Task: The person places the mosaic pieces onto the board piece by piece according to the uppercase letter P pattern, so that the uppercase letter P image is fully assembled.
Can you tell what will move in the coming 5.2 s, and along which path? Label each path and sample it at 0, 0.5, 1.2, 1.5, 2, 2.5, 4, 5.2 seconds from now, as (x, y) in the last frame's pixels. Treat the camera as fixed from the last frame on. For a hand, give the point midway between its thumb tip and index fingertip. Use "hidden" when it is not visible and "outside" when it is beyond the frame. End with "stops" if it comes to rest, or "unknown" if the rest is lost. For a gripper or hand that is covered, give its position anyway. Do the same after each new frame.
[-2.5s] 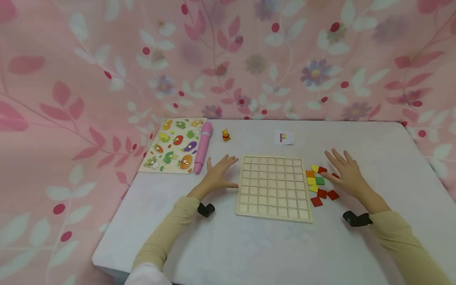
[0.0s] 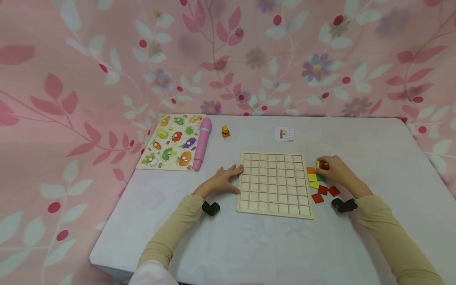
yellow mosaic tile: (318, 164) (314, 164) (299, 164) (292, 164) (285, 164) (284, 165) stops
right hand: (316, 166) (313, 165) (298, 164) (291, 164) (284, 166) (283, 166) (279, 165) (315, 159)

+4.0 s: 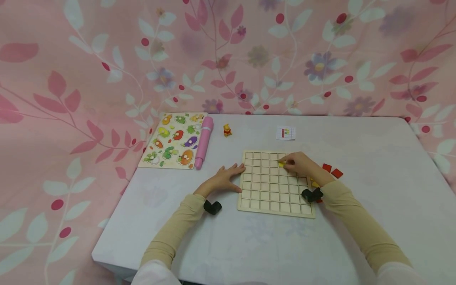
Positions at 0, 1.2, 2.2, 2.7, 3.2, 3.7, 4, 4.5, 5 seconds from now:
orange square tile: (313, 169) (313, 169) (313, 168) (313, 167) (314, 167) (312, 166) (311, 166) (305, 164) (297, 161)
right hand: (280, 164) (317, 158) (311, 171) (312, 169) (312, 169) (313, 171) (311, 171) (305, 169) (296, 167)

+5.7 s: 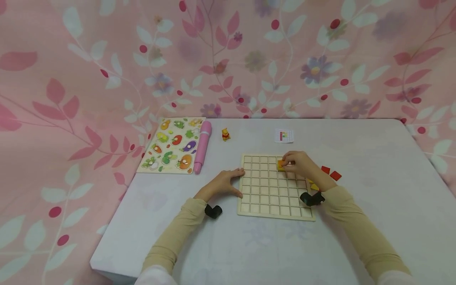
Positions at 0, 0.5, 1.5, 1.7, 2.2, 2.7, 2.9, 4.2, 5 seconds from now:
orange square tile: (281, 163) (275, 165) stops
right hand: (282, 168) (277, 170) (271, 170) (272, 169) (277, 168) (284, 161) (295, 156) (324, 167) (324, 171)

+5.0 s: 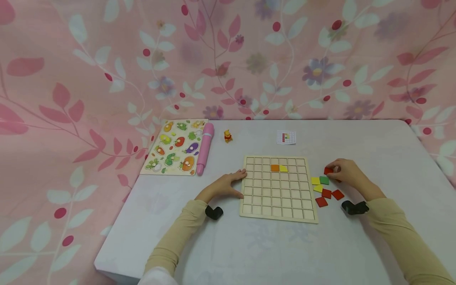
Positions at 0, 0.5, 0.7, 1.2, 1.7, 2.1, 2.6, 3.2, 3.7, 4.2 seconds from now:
red square tile: (328, 170) (325, 167) (324, 166) (320, 163) (310, 160) (300, 157) (291, 157) (280, 158) (274, 162) (268, 165)
right hand: (327, 173) (322, 169) (322, 168) (318, 165) (307, 162) (297, 159) (288, 158) (277, 159) (270, 163) (265, 167)

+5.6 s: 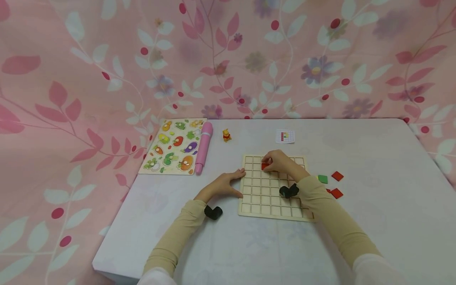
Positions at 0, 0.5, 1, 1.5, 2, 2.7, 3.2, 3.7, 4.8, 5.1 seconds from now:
red square tile: (337, 176) (337, 176) (337, 176) (337, 176) (337, 176) (337, 176) (337, 176) (337, 176) (334, 172) (326, 167)
right hand: (262, 167) (271, 158) (289, 149) (312, 147) (324, 154) (332, 169) (334, 175) (336, 177) (333, 175) (325, 170)

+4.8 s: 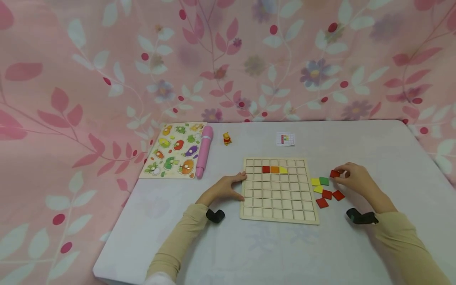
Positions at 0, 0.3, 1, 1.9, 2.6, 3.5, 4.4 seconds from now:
red square tile: (335, 173) (326, 168) (305, 163) (285, 165) (270, 172) (267, 177) (267, 176)
right hand: (334, 177) (326, 171) (304, 165) (283, 167) (269, 173) (266, 179) (264, 178)

